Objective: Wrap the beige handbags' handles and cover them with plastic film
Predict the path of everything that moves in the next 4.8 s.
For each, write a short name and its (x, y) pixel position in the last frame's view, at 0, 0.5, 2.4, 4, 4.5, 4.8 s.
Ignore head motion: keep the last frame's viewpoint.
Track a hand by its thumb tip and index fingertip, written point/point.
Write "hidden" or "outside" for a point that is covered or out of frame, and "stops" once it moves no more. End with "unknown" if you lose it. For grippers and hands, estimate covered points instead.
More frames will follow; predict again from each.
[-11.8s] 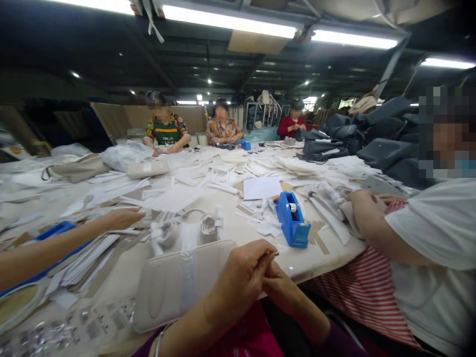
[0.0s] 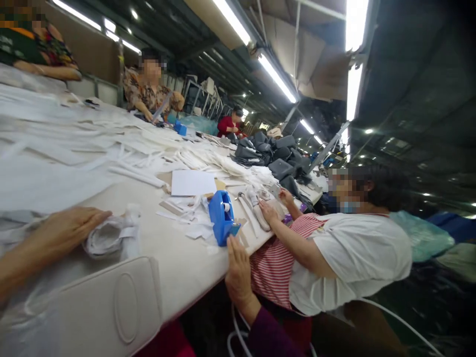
white foam wrapping strip: hidden hidden hidden (38, 149) (76, 127) (134, 156)
left hand: (116, 216)/(118, 220) outside (144, 254)/(164, 237) unknown
right hand: (241, 254)/(237, 235) (196, 300)/(186, 298) (174, 277)/(171, 263) (59, 161)/(61, 157) (99, 148)/(93, 135) (151, 180)/(136, 161)

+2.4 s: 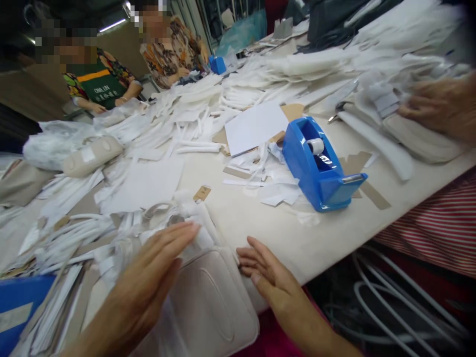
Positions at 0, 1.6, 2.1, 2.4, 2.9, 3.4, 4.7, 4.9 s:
white foam wrapping strip: hidden (127, 159) (121, 130) (135, 136) (290, 298) (254, 285) (246, 262) (243, 258)
right hand: (249, 273)/(246, 242) (141, 162)/(141, 159) (145, 139)/(136, 129) (169, 158)/(142, 140) (257, 227)/(266, 233) (216, 230)/(217, 232) (222, 308)/(215, 255) (226, 296)/(206, 272)

